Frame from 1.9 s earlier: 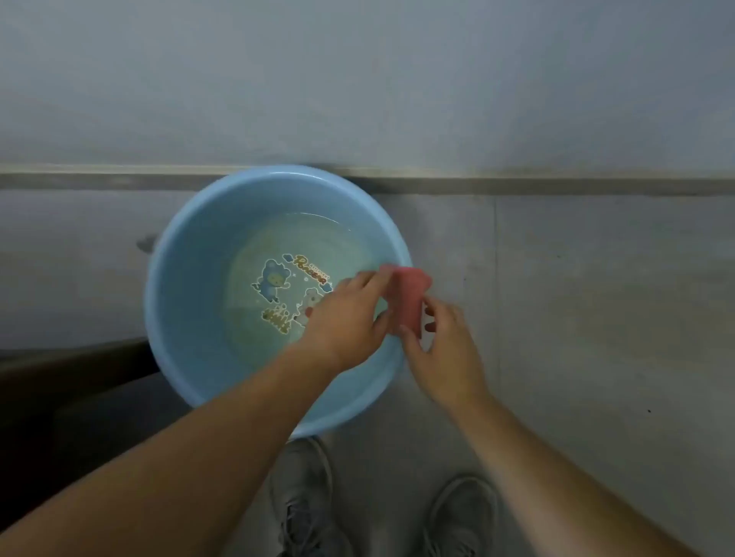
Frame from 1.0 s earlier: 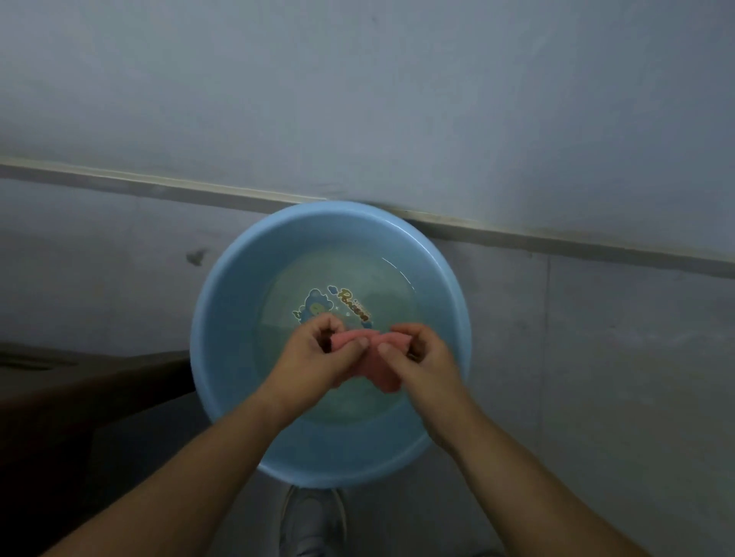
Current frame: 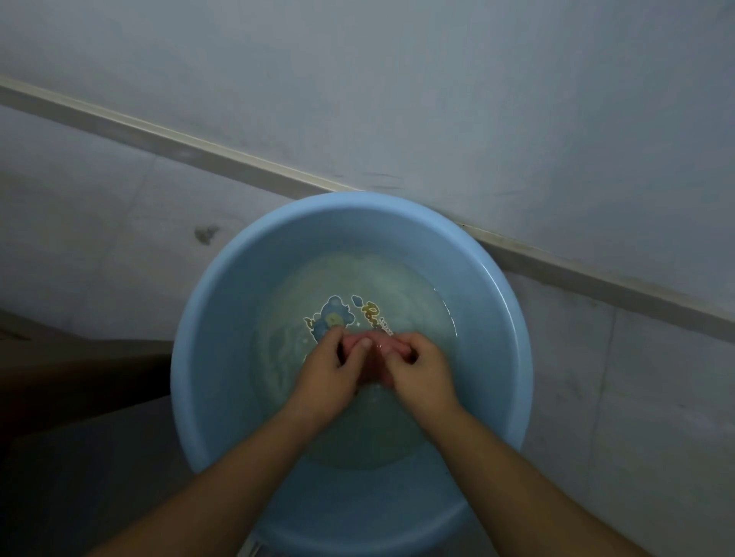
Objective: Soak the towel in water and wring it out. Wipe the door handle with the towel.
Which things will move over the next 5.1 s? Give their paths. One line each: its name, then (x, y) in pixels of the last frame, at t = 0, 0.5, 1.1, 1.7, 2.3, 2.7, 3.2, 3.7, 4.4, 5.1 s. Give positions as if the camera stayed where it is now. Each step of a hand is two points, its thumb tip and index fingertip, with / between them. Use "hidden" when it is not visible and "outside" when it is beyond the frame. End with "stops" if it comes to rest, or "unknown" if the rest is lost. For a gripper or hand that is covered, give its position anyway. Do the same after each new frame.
small pink towel: (374, 354) (375, 349) (377, 342) (374, 341) (371, 340) (376, 342) (382, 344) (552, 539) hidden hidden
left hand: (364, 340)/(352, 354) (369, 318)/(391, 350) (376, 326)/(380, 319) (367, 319)/(377, 364) (378, 324)/(369, 345) (367, 330)/(381, 377) (371, 320)/(368, 334) (493, 474)/(492, 434) unknown
right hand: (385, 351)/(384, 350) (379, 321)/(361, 340) (380, 325)/(377, 317) (378, 324)/(354, 348) (376, 331)/(376, 321) (384, 338)/(376, 374) (381, 334)/(388, 344) (638, 507)/(475, 433) unknown

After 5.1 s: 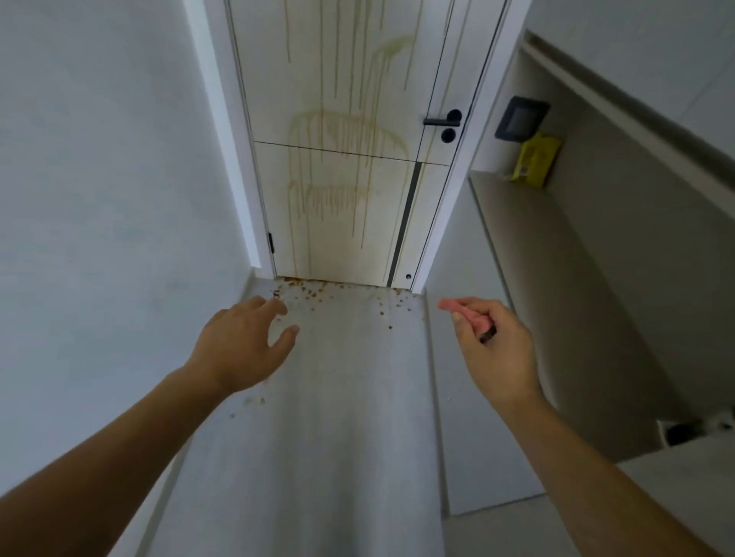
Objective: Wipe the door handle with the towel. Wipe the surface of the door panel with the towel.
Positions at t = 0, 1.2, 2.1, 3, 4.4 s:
small pink towel: (469, 317) (461, 111) (455, 110) (426, 123) outside
left hand: (295, 326)/(283, 310) (416, 118)/(410, 117) (427, 121)/(430, 123) (430, 117)/(427, 130) outside
right hand: (458, 316)/(451, 306) (454, 109)/(454, 108) (457, 108)/(454, 107) (435, 125)/(425, 123) outside

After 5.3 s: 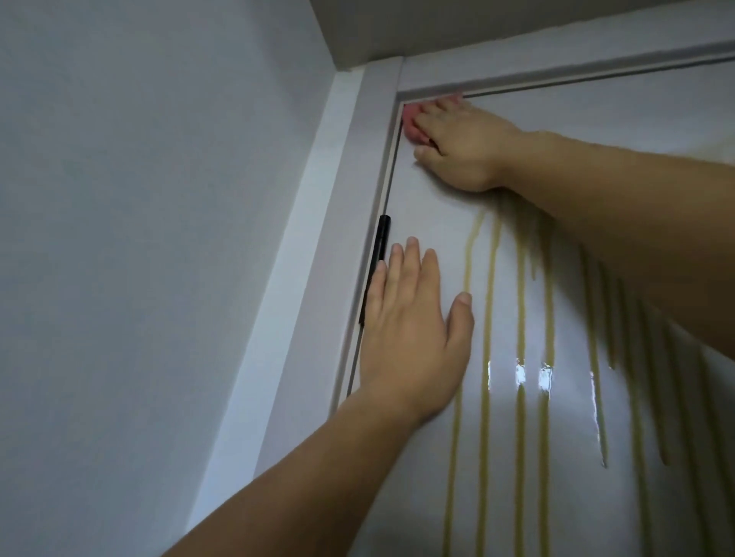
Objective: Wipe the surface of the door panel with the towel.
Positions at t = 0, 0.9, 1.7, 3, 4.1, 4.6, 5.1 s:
small pink towel: (430, 122) (463, 137) (568, 103) outside outside outside outside
left hand: (458, 289)/(429, 237) (460, 278)/(432, 234) (502, 252)/(471, 207) (722, 237)/(675, 188) outside outside outside
right hand: (412, 148)/(413, 105) (446, 168)/(443, 123) (535, 132)/(546, 83) outside outside outside outside

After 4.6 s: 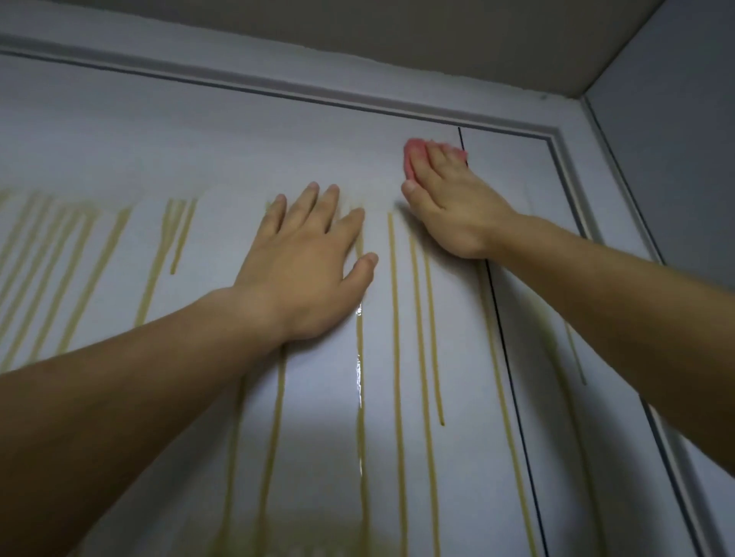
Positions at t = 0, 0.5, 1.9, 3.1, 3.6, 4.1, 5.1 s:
small pink towel: (431, 162) (515, 155) (525, 215) (393, 214) (317, 230) (315, 194) (207, 177)
left hand: (372, 250)/(359, 199) (436, 271)/(420, 219) (430, 306)/(406, 255) (320, 310)/(311, 256) (259, 302)/(252, 248) (211, 317)/(209, 247) (43, 325)/(49, 259)
right hand: (406, 184)/(418, 144) (485, 165)/(500, 137) (488, 234)/(509, 194) (376, 245)/(382, 193) (298, 273)/(303, 210) (285, 225)/(300, 173) (158, 209)/(191, 155)

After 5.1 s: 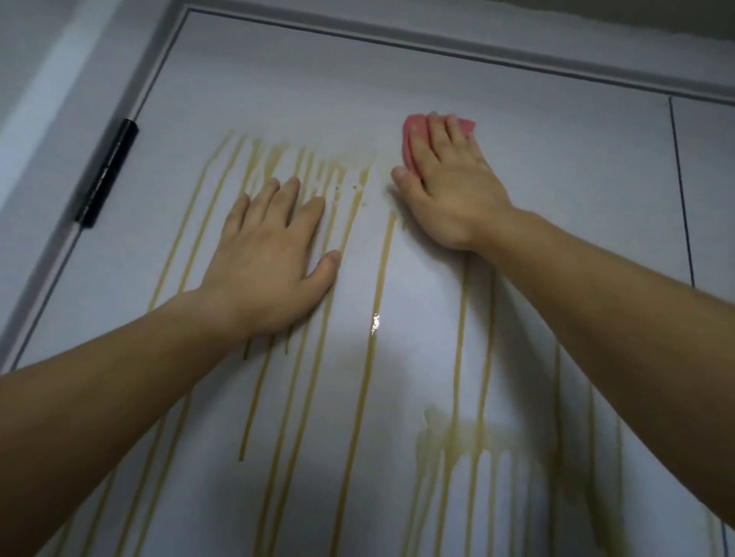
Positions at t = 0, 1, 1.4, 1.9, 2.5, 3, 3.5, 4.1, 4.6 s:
small pink towel: (435, 142) (296, 127) (247, 120) (118, 188) (124, 198) (213, 227) (297, 226) (398, 225) (435, 255)
left hand: (334, 254)/(315, 203) (176, 261)/(169, 208) (146, 282)/(146, 226) (117, 333)/(113, 267) (108, 345)/(109, 280) (132, 337)/(136, 276) (188, 332)/(194, 274) (286, 339)/(293, 283) (354, 348)/(355, 291)
right hand: (398, 169)/(418, 121) (265, 155)/(286, 107) (200, 147)/(235, 100) (88, 238)/(108, 176) (81, 241)/(114, 181) (188, 275)/(207, 212) (264, 271)/(285, 209) (374, 260)/(387, 204) (413, 306)/(420, 237)

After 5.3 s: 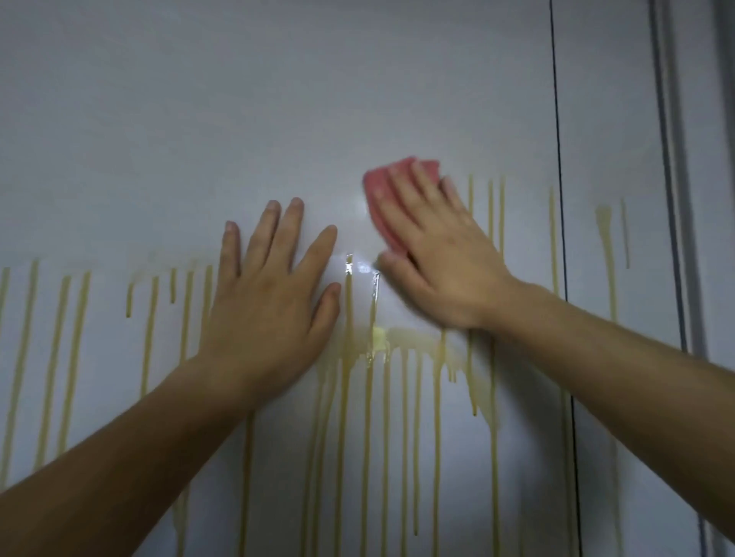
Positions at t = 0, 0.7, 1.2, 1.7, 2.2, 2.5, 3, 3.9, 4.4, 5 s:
small pink towel: (401, 199) (514, 215) (609, 198) (644, 243) (668, 320) (664, 346) (630, 306) (499, 284) (490, 255) (357, 274)
left hand: (331, 281)/(323, 228) (443, 296)/(430, 240) (509, 313)/(490, 262) (517, 319)/(489, 263) (547, 338)/(515, 283) (548, 346)/(518, 288) (503, 373)/(487, 311) (429, 356)/(424, 294) (356, 353)/(345, 287) (231, 358)/(214, 294)
right hand: (384, 251)/(382, 182) (487, 259)/(494, 195) (578, 222)/(598, 172) (606, 266)/(636, 219) (629, 347)/(655, 298) (616, 373)/(657, 321) (586, 335)/(620, 283) (475, 328)/(485, 262) (439, 295)/(468, 228) (341, 327)/(336, 257)

